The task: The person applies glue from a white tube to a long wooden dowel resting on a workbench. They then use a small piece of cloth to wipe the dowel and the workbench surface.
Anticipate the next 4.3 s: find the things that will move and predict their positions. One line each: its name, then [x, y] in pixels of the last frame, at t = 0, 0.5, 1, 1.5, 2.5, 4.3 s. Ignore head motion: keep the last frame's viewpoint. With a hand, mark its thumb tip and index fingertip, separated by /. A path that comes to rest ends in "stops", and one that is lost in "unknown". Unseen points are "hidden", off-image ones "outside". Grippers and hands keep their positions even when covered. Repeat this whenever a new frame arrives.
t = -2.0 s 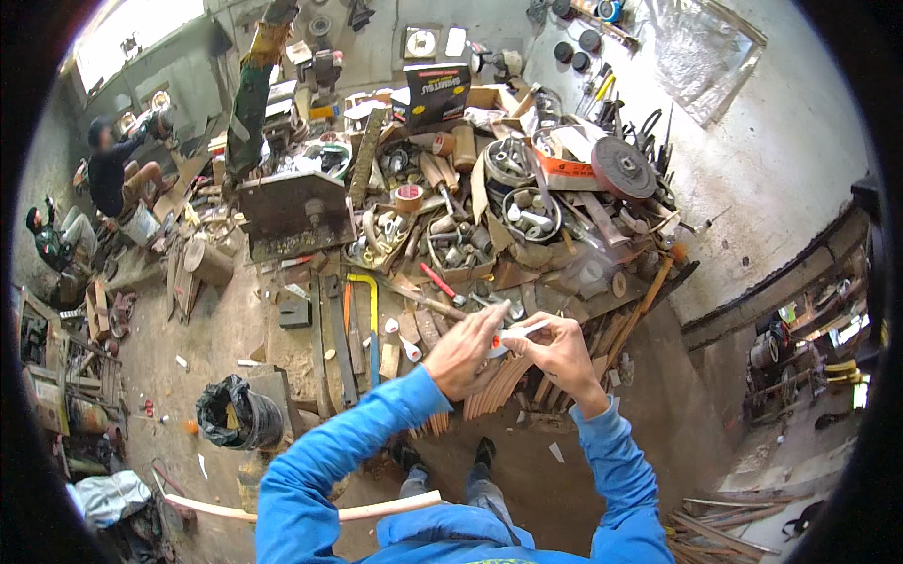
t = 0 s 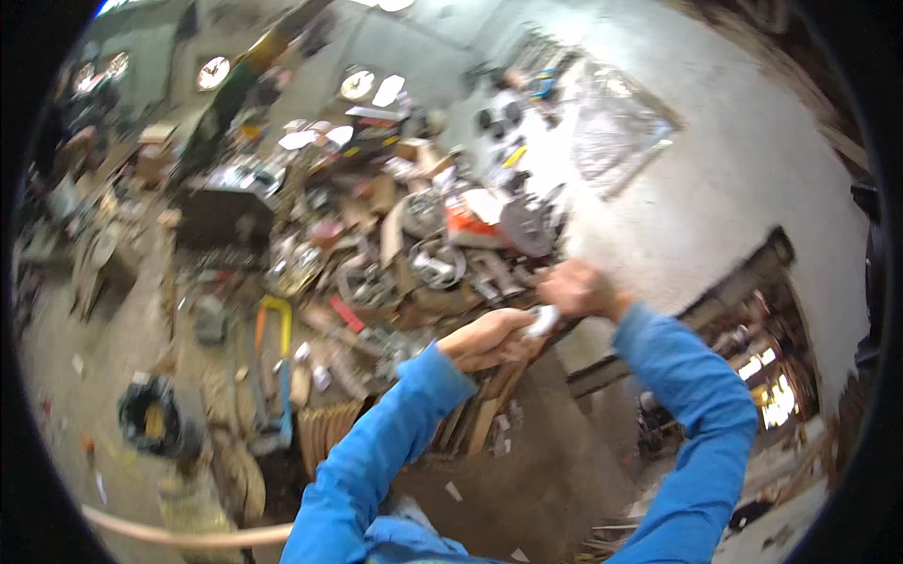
white glue bottle with red label: [542, 320] [389, 365] hidden hidden hidden hidden
white glue bottle with red label: [301, 352] [301, 352] [301, 352] [294, 339] [490, 319] [468, 355]
white pointed glue nozzle cap: hidden [551, 403] [478, 466] [474, 415] [515, 292] [498, 343]
left hand: [531, 314]/[537, 327] [388, 374]/[385, 361] [282, 356]/[281, 340] [297, 347]/[288, 342] [473, 326]/[467, 310] [464, 343]/[471, 344]
right hand: [552, 275]/[564, 286] [549, 398]/[550, 385] [476, 466]/[475, 462] [478, 417]/[477, 413] [522, 288]/[515, 289] [515, 347]/[520, 331]

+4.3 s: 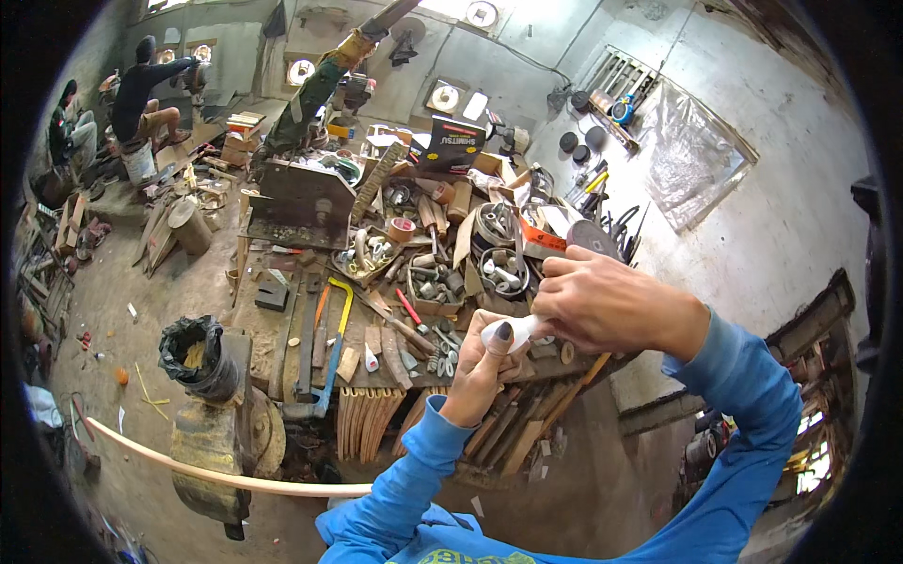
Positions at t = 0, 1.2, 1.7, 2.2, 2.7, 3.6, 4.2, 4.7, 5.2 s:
white glue bottle with red label: [505, 334] [570, 374] [572, 352] [476, 424] [414, 514] outside hidden hidden [72, 452]
white pointed glue nozzle cap: [536, 326] hidden hidden [501, 411] [436, 501] outside hidden hidden hidden
left hand: [503, 321]/[511, 327] [565, 412]/[563, 402] [551, 398]/[557, 387] [468, 468]/[471, 449] [516, 541]/[512, 526] outside unknown
right hand: [552, 332]/[559, 317] [564, 342]/[573, 350] [624, 310]/[611, 293] [527, 417]/[512, 390] [527, 513]/[536, 514] outside unknown

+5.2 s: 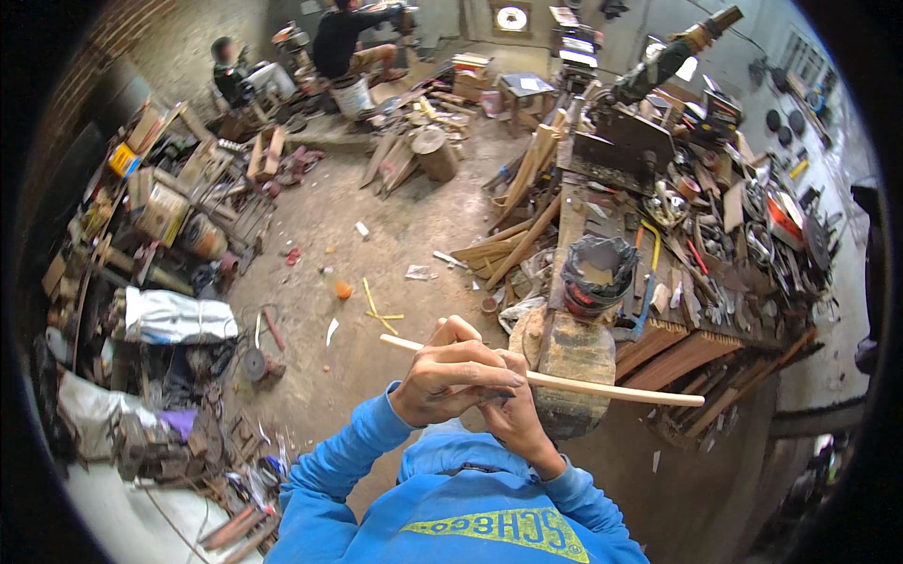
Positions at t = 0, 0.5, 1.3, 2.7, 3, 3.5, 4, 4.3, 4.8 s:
white glue bottle with red label: [452, 387] [496, 307] [545, 253] hidden hidden hidden hidden hidden hidden
white pointed glue nozzle cap: hidden [472, 277] [506, 255] hidden hidden hidden hidden hidden hidden
left hand: [500, 396]/[511, 380] [431, 240]/[438, 240] [308, 248]/[320, 248] [461, 272]/[476, 250] [486, 312]/[492, 301] [591, 438]/[599, 433] [502, 450]/[511, 441] [334, 423]/[337, 420] [299, 372]/[300, 382]
right hand: [472, 393]/[488, 356] [494, 308]/[501, 300] [549, 249]/[563, 223] [445, 293]/[453, 277] [498, 325]/[507, 293] [614, 447]/[619, 439] [551, 458]/[546, 467] [389, 438]/[395, 439] [305, 408]/[322, 410]

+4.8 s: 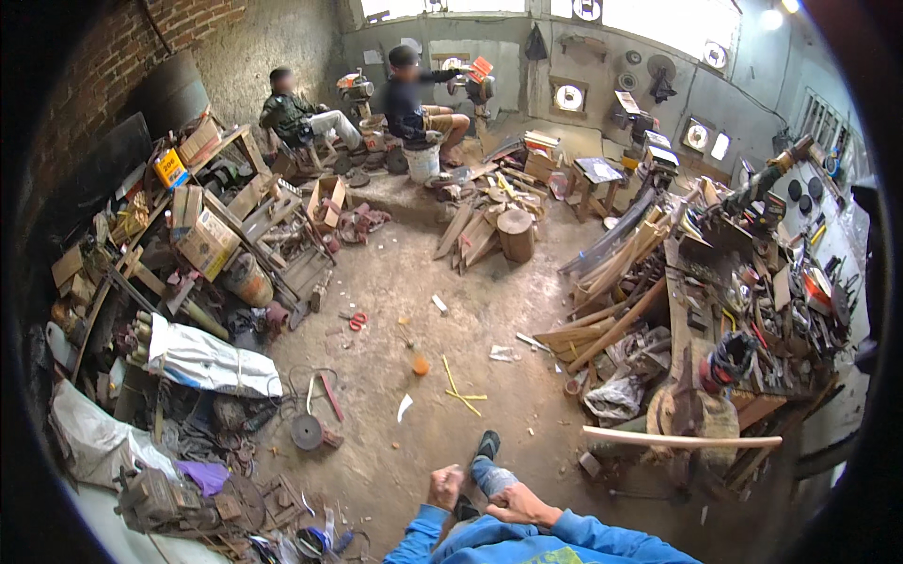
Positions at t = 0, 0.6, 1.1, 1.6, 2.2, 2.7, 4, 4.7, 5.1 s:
white glue bottle with red label: hidden hidden hidden hidden hidden hidden [684, 487] [691, 494] [706, 480]
flat metal blade: hidden hidden hidden [678, 172] [678, 168] [601, 345] [675, 530] [717, 492] [720, 472]
left hand: [460, 469]/[456, 479] [543, 307]/[546, 302] [578, 239]/[583, 235] [590, 200]/[592, 202] [618, 200]/[620, 205] [645, 298]/[652, 295] [688, 486]/[694, 479] [692, 492]/[689, 490] [708, 477]/[703, 478]
right hand: [487, 508]/[504, 507] [576, 273]/[579, 289] [660, 180]/[659, 184] [683, 175]/[683, 176] [675, 170]/[687, 182] [600, 332]/[604, 349] [679, 532]/[679, 530] [717, 493]/[719, 491] [719, 483]/[727, 477]

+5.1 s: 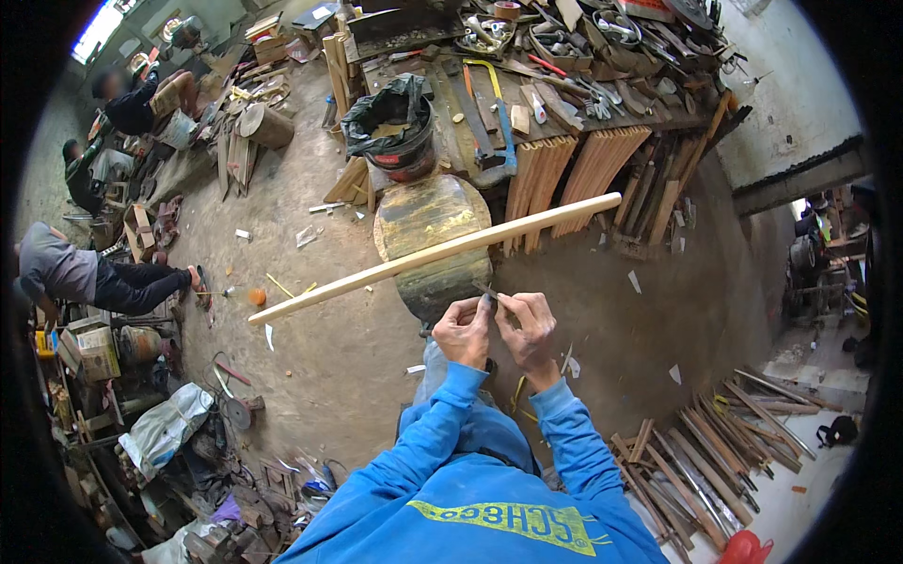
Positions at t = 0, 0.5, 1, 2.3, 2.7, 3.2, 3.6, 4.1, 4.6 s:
white glue bottle with red label: [487, 302] [486, 301] [483, 304] hidden hidden [468, 303] [482, 289] hidden hidden
flat metal blade: [488, 290] [483, 287] [486, 287] [537, 341] [528, 349] [521, 298] [506, 264] [481, 266] [491, 266]
left hand: [484, 298]/[480, 300] [485, 298]/[480, 301] [481, 306]/[478, 301] [439, 489]/[419, 515] [431, 474]/[407, 482] [473, 300]/[472, 285] [483, 291]/[482, 273] [484, 291]/[483, 277] [482, 290]/[478, 279]
right hand: [503, 307]/[505, 298] [497, 302]/[497, 290] [498, 300]/[494, 286] [543, 331]/[547, 318] [533, 331]/[543, 316] [528, 299]/[529, 280] [513, 280]/[518, 264] [499, 289]/[495, 275] [504, 291]/[498, 276]

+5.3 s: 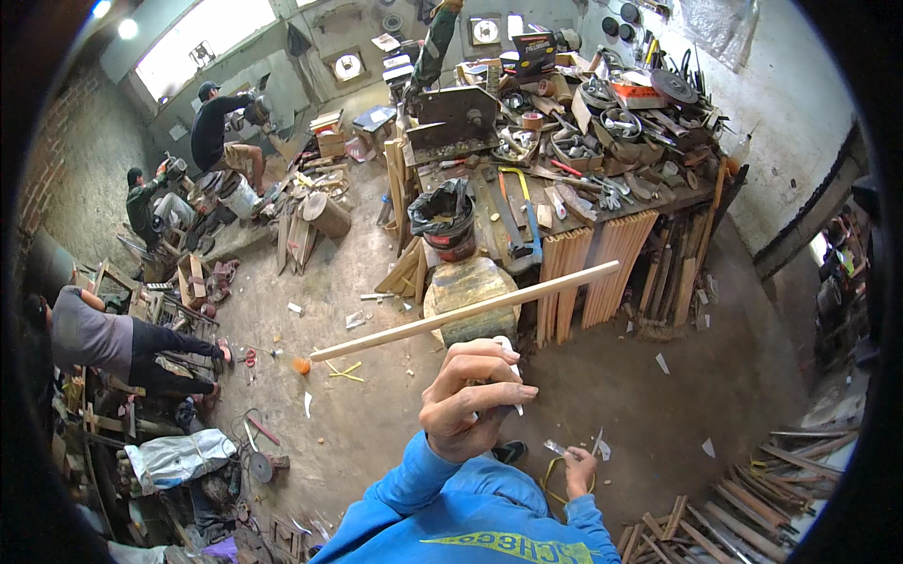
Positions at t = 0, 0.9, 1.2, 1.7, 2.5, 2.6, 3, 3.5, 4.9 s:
white glue bottle with red label: [505, 352] [455, 269] [408, 246] [372, 263] [408, 290] [419, 291] [486, 280] [822, 351] [834, 350]
white pointed glue nozzle cap: hidden [433, 271] hidden hidden hidden hidden [468, 278] [807, 337] hidden
flat metal blade: [560, 450] [546, 380] [517, 295] [459, 259] [457, 263] [457, 263] [457, 263] hidden hidden
cigarette: [518, 406] [419, 280] [394, 245] [360, 255] [392, 283] [403, 278] [443, 253] [424, 222] hidden
left hand: [521, 391]/[529, 387] [450, 289]/[408, 257] [406, 255]/[371, 235] [364, 259]/[353, 248] [391, 288]/[373, 275] [399, 283]/[375, 266] [445, 259]/[416, 234] [443, 227]/[453, 222] [465, 254]/[473, 242]
right hand: [567, 454]/[570, 447] [551, 383]/[554, 363] [547, 294]/[540, 291] [473, 274]/[472, 272] [482, 268]/[471, 260] [472, 265]/[461, 254] [480, 291]/[485, 273] [837, 343]/[832, 348] [827, 360]/[829, 349]

